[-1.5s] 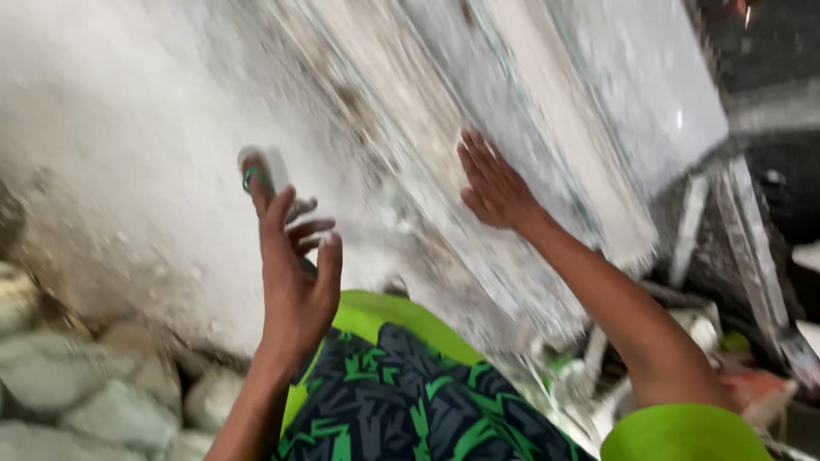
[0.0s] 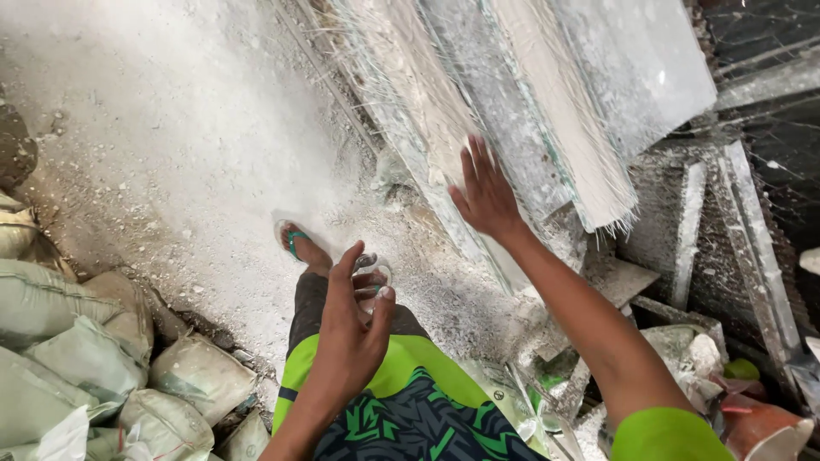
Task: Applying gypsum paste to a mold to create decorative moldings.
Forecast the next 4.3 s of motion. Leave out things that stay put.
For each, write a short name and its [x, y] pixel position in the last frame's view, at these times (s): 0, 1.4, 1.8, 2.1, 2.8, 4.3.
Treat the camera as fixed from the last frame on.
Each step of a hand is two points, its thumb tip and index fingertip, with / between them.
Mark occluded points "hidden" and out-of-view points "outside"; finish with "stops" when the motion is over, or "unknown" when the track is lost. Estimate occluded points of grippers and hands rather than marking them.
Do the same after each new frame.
left hand: [388, 292]/[359, 245] outside outside outside outside outside
right hand: [449, 190]/[465, 148] outside outside outside outside outside

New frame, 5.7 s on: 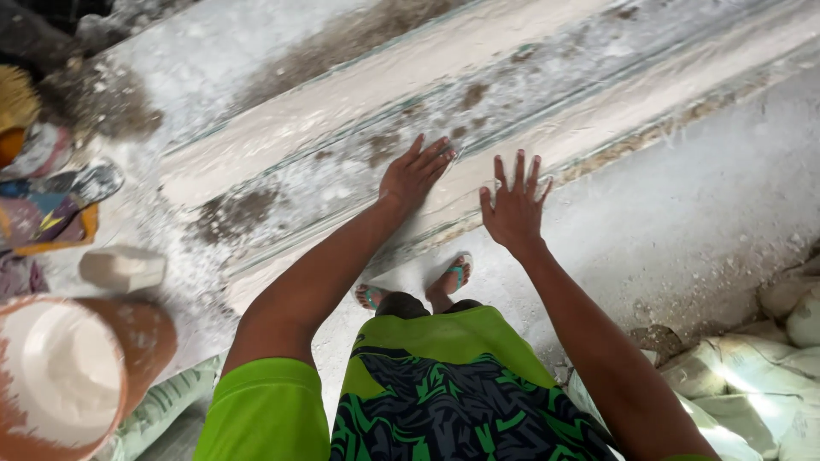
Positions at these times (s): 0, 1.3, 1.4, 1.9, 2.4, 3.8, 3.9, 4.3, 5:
left hand: [426, 180]/[453, 157] [475, 147]/[482, 144] [399, 169]/[401, 167] [284, 267]/[285, 254] [387, 228]/[403, 206] [626, 29]/outside [651, 5]/outside outside outside
right hand: [485, 190]/[499, 157] [496, 156]/[499, 139] [474, 165]/[480, 150] [445, 176]/[456, 139] [486, 186]/[505, 152] [705, 54]/[713, 14] [746, 26]/outside outside outside

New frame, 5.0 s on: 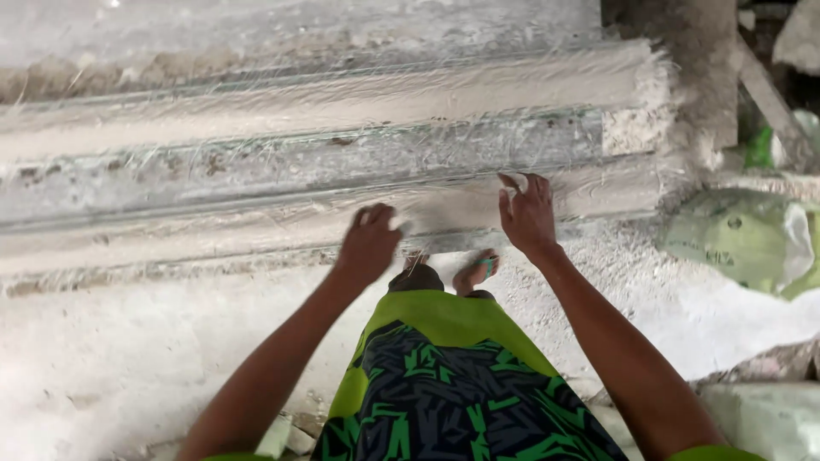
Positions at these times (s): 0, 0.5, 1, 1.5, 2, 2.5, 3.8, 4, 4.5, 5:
left hand: [390, 238]/[400, 230] [267, 229]/[271, 215] [375, 225]/[400, 204] [455, 223]/[480, 208] [349, 267]/[360, 263] [359, 241]/[368, 231] [557, 218]/[592, 207] [597, 224]/[628, 202] [486, 252]/[512, 232] [438, 227]/[442, 202]
right hand: [502, 194]/[502, 176] [531, 212]/[548, 179] [469, 249]/[476, 215] [472, 233]/[497, 205] [492, 240]/[506, 222] [481, 245]/[497, 213] [618, 243]/[649, 225] [666, 234]/[683, 216] [569, 236]/[564, 228] [651, 231]/[647, 210]

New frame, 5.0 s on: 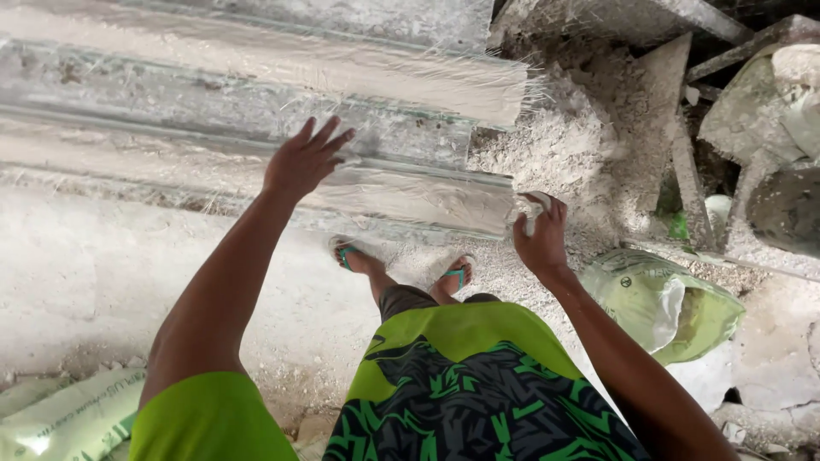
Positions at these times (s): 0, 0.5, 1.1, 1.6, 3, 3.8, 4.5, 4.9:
left hand: [334, 169]/[344, 146] [473, 177]/[516, 188] [505, 256]/[502, 227] [520, 234]/[516, 233] [501, 251]/[496, 239] [476, 259]/[484, 244] [420, 253]/[416, 253] [385, 252]/[383, 253]
right hand: [523, 217]/[523, 197] [553, 209]/[559, 194] [521, 201]/[518, 203] [562, 227]/[555, 227] [556, 224]/[565, 209] [508, 225]/[517, 213] [492, 247]/[488, 224] [395, 234]/[370, 202]

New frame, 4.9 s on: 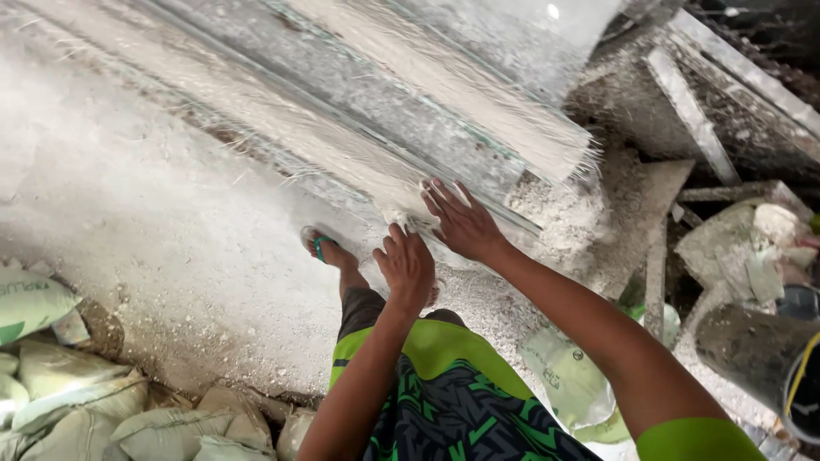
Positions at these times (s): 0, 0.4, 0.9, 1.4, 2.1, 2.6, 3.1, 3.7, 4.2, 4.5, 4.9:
left hand: [416, 245]/[413, 246] [344, 212]/[334, 201] [206, 135]/[199, 123] [43, 42]/[46, 43] outside outside outside outside outside outside outside
right hand: [434, 232]/[424, 192] [344, 186]/[328, 145] [207, 109]/[172, 59] [52, 26]/outside outside outside outside outside outside outside outside

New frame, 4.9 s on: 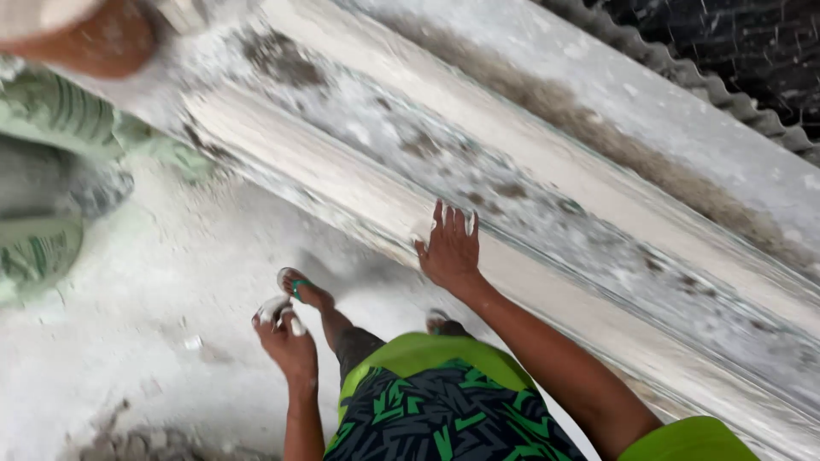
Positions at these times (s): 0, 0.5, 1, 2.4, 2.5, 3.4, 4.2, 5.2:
left hand: [286, 313]/[288, 298] [531, 409]/[532, 395] outside outside outside outside [314, 360]/[312, 348] [241, 111]/[242, 108]
right hand: [417, 242]/[441, 202] [647, 327]/[668, 287] [769, 378]/[794, 339] outside outside [587, 307]/[583, 270] [306, 212]/[292, 173] [345, 65]/[339, 82]

